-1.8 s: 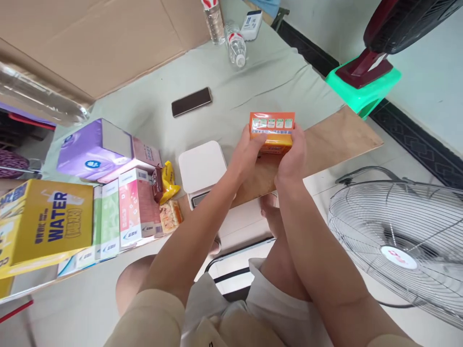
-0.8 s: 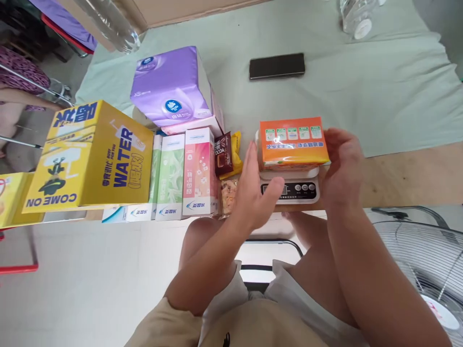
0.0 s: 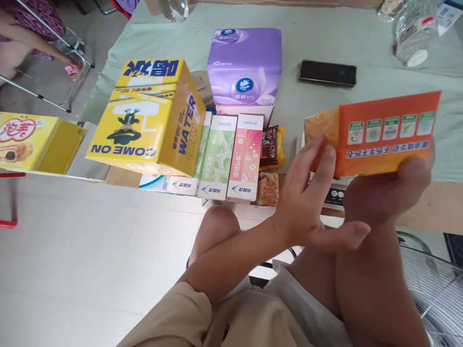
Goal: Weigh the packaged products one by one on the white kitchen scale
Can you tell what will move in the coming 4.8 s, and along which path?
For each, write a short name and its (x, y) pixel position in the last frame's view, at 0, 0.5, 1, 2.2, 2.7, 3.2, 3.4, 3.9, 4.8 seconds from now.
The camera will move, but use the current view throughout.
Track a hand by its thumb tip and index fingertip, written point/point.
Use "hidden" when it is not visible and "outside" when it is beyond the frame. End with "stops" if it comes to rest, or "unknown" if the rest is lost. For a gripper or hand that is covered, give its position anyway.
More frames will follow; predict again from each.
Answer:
orange shrink-wrapped soap pack: (373, 137) (263, 143) (234, 149) (224, 137) stops
clear-wrapped pastry snack: (268, 189) (268, 189) (268, 189) (268, 189) (268, 189) (268, 179) (268, 175) (297, 190) (363, 158)
left hand: (392, 244)/(336, 142) (310, 262)/(229, 193) (277, 248)/(216, 178) (256, 232)/(247, 236) (337, 244)/(314, 248) (304, 203)/(307, 186) (290, 209)/(301, 185) (281, 206)/(300, 190) (327, 181)/(339, 155)
right hand: (419, 152)/(385, 127) (280, 131)/(282, 123) (258, 131)/(256, 116) unknown

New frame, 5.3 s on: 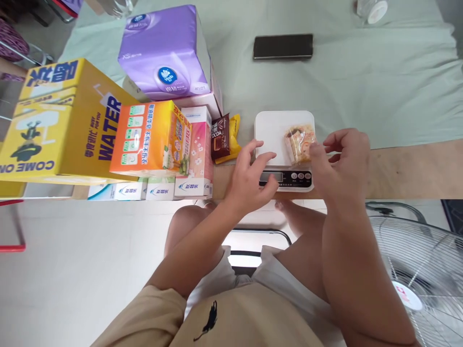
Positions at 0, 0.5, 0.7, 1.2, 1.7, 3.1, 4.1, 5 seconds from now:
clear-wrapped pastry snack: (300, 144) (302, 144) (303, 144) (336, 139) (327, 138) stops
brown cocoa wafer packet: (221, 137) (221, 137) (221, 137) (221, 137) (221, 137) (214, 134) (229, 136) (284, 143)
left hand: (266, 174)/(273, 157) (269, 176)/(275, 156) (269, 176)/(275, 156) (270, 175)/(273, 155) (267, 169)/(264, 153) (212, 171)/(224, 149) (211, 168)/(225, 149) (269, 178)/(267, 144)
right hand: (310, 146)/(320, 149) (287, 163)/(308, 148) (287, 163)/(309, 147) (327, 151)/(342, 142) (333, 144)/(335, 138) (216, 151)/(211, 151) (246, 151)/(235, 144) (305, 157)/(298, 148)

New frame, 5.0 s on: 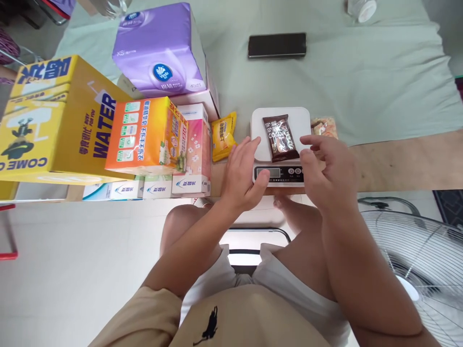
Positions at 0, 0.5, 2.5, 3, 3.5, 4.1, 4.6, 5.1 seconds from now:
brown cocoa wafer packet: (281, 138) (278, 139) (320, 172) stops
yellow soap packet: (224, 136) (224, 136) (224, 136) (229, 133) (227, 131) (278, 134) (292, 138) (285, 138)
left hand: (267, 173)/(264, 140) (264, 176)/(267, 150) unknown
right hand: (302, 151)/(295, 143) (272, 152)/(277, 140) (250, 153)/(236, 144) unknown

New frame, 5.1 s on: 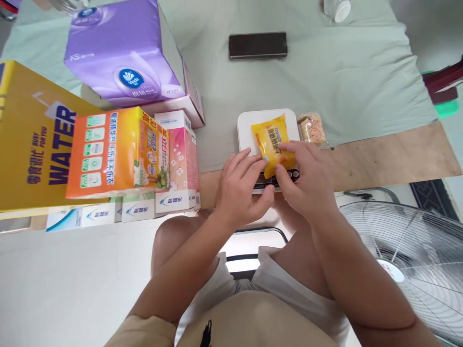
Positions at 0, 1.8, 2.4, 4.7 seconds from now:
orange shrink-wrapped soap pack: (117, 152) (117, 152) (117, 152) (282, 131)
yellow soap packet: (274, 145) (323, 121) stops
left hand: (270, 186)/(270, 165) (264, 198)/(272, 175) (206, 271)/(230, 229) (277, 201)/(271, 143)

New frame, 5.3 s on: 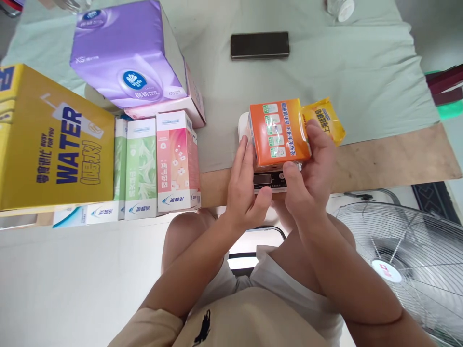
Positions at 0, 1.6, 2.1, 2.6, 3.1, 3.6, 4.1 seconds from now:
orange shrink-wrapped soap pack: (279, 134) (284, 130) (433, 114) (439, 139) (437, 144) (419, 151) (419, 151)
left hand: (266, 194)/(254, 142) (298, 222)/(279, 151) outside outside/(462, 118) (444, 125)/(449, 130) outside (310, 180)/(300, 217)
right hand: (286, 167)/(308, 126) (292, 174)/(306, 149) unknown

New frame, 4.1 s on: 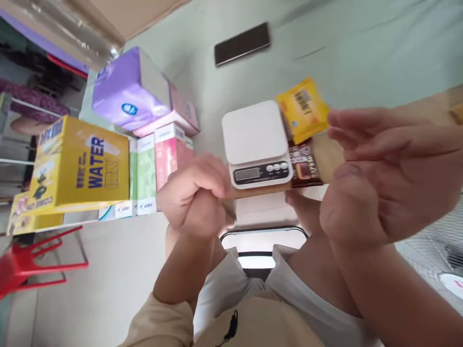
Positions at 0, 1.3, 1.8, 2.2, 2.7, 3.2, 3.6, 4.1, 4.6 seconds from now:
pink and white toothpaste box: (169, 162) (169, 165) (228, 132) (235, 136) (235, 136) (235, 137) (236, 135) (314, 113) (355, 120)
left hand: (227, 170)/(228, 206) (120, 204)/(137, 177) (203, 173)/(214, 131) (200, 143)/(211, 123) (204, 151)/(226, 122) (205, 145)/(230, 133) (207, 147)/(236, 136) (267, 210)/(307, 144) (343, 179)/(349, 149)
right hand: (301, 175)/(316, 155) (182, 175)/(174, 154) (235, 146)/(229, 120) (266, 140)/(257, 113) (267, 159)/(267, 142) (244, 180)/(250, 149) (231, 179)/(238, 151) (298, 192)/(346, 154) (334, 164)/(367, 139)

